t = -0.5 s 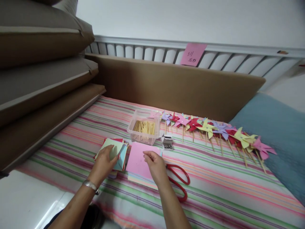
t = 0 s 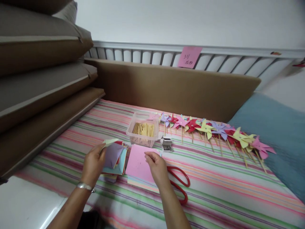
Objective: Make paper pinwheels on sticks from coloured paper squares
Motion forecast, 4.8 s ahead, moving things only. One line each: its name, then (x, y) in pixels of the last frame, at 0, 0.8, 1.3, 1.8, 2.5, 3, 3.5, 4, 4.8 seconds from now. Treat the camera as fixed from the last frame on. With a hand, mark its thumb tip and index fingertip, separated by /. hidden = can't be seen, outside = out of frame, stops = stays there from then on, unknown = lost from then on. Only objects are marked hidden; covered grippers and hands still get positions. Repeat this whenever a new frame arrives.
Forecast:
light green paper square: (109, 142) (141, 156) (143, 154) (142, 156) (127, 143) (111, 138) (109, 135) (115, 134) (120, 135)
red-handled scissors: (170, 178) (170, 178) (170, 178) (170, 178) (166, 173) (166, 174) (155, 175) (130, 171) (132, 174)
left hand: (106, 148)/(109, 145) (132, 142)/(139, 144) (132, 142)/(138, 145) (143, 152)/(145, 148) (127, 140)/(128, 137) (110, 134)/(110, 132) (107, 132)/(107, 130) (114, 131)/(113, 130) (118, 132)/(120, 133)
right hand: (146, 155)/(144, 153) (150, 153)/(150, 157) (152, 152)/(151, 154) (150, 152)/(150, 156) (169, 166)/(166, 161) (171, 180)/(167, 164) (144, 181)/(145, 170) (121, 172)/(122, 170) (123, 171)/(123, 174)

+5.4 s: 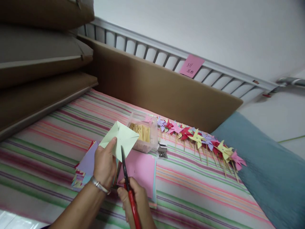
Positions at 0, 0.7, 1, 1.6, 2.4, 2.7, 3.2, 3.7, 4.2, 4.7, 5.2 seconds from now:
light green paper square: (119, 140) (110, 135) (126, 155) (149, 159) (118, 139) (117, 139) (121, 141) (121, 141) (115, 136) (134, 166) (134, 168)
red-handled scissors: (129, 190) (127, 190) (163, 172) (170, 175) (135, 189) (134, 191) (135, 192) (135, 191) (135, 192) (159, 180) (161, 180)
left hand: (119, 137)/(119, 136) (110, 132)/(108, 130) (129, 149)/(128, 145) (150, 163)/(150, 157) (120, 142)/(118, 142) (120, 142)/(118, 142) (124, 144)/(121, 144) (123, 144)/(122, 143) (118, 139)/(117, 138) (135, 166)/(136, 164) (134, 168)/(136, 166)
right hand: (118, 186)/(118, 186) (119, 194)/(119, 187) (151, 169)/(156, 159) (159, 169)/(164, 162) (123, 189)/(123, 184) (123, 191)/(122, 187) (122, 189)/(122, 186) (122, 188)/(122, 186) (123, 191)/(124, 188) (147, 178)/(150, 162) (148, 183)/(151, 166)

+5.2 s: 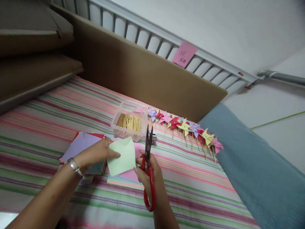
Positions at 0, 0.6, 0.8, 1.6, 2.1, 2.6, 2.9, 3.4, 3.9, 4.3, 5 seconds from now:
light green paper square: (121, 156) (125, 157) (129, 155) (132, 146) (121, 144) (120, 145) (106, 137) (98, 138) stops
red-handled scissors: (148, 165) (149, 164) (151, 161) (155, 160) (149, 162) (143, 162) (127, 176) (120, 179) stops
left hand: (121, 156)/(124, 154) (126, 155)/(128, 154) (131, 149)/(133, 143) (127, 140)/(130, 139) (126, 144)/(126, 141) (125, 143)/(127, 142) (111, 137)/(109, 138) (101, 136)/(102, 138) (103, 139)/(104, 140) (101, 139)/(104, 138) (101, 138)/(103, 138)
right hand: (135, 169)/(139, 153) (137, 165)/(140, 155) (141, 160)/(143, 152) (146, 155)/(148, 150) (136, 156)/(142, 149) (132, 162)/(135, 153) (116, 180)/(115, 171) (110, 185)/(110, 181) stops

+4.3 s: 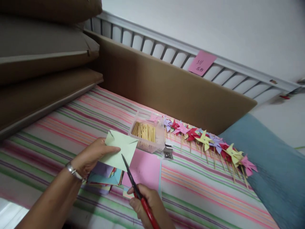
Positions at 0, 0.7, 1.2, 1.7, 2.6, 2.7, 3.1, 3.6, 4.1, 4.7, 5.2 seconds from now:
light green paper square: (119, 149) (119, 150) (119, 149) (120, 148) (139, 172) (143, 180) (157, 171) (157, 168) (157, 168) (143, 161) (127, 147)
red-handled scissors: (140, 196) (140, 196) (140, 196) (141, 196) (169, 184) (168, 184) (181, 182) (181, 182) (179, 183) (166, 183) (149, 193)
left hand: (123, 149)/(124, 148) (122, 149)/(123, 148) (123, 149)/(124, 147) (125, 150)/(124, 148) (142, 175)/(142, 173) (147, 181)/(148, 179) (153, 168)/(153, 161) (156, 175)/(159, 168) (155, 170)/(158, 165) (149, 163)/(150, 155) (131, 150)/(130, 151)
right hand: (127, 200)/(127, 195) (128, 200)/(127, 196) (127, 200)/(127, 196) (128, 199)/(128, 197) (155, 185)/(158, 168) (154, 184)/(156, 169) (169, 176)/(171, 167) (169, 176)/(172, 168) (166, 176)/(171, 165) (154, 177)/(156, 168) (138, 194)/(137, 185)

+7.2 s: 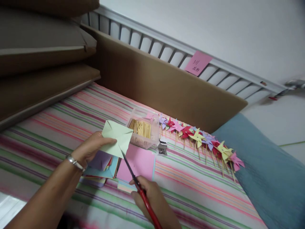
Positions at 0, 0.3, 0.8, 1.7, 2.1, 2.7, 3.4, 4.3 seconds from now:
light green paper square: (116, 138) (120, 144) (143, 169) (131, 144) (122, 141) (120, 142) (121, 143) (118, 138)
red-handled scissors: (140, 190) (158, 180) (166, 174) (162, 175) (142, 183) (139, 185) (138, 185) (144, 183)
left hand: (120, 141)/(120, 140) (124, 148)/(124, 148) (144, 168)/(144, 166) (137, 147)/(134, 143) (126, 143)/(125, 144) (124, 144)/(124, 145) (126, 144)/(124, 145) (122, 140)/(122, 140)
right hand: (133, 193)/(130, 186) (149, 180)/(147, 165) (154, 171)/(157, 162) (151, 168)/(151, 160) (130, 184)/(129, 178) (126, 188)/(126, 183) (127, 188)/(126, 184) (145, 189)/(138, 182)

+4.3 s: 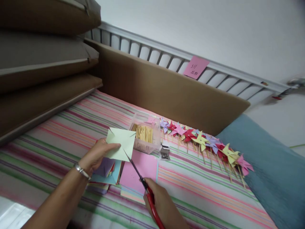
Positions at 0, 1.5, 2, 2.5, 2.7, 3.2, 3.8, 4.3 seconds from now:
light green paper square: (120, 144) hidden hidden (140, 155) (139, 156) (153, 158) (160, 155) (150, 156)
red-handled scissors: (147, 190) (185, 192) stops

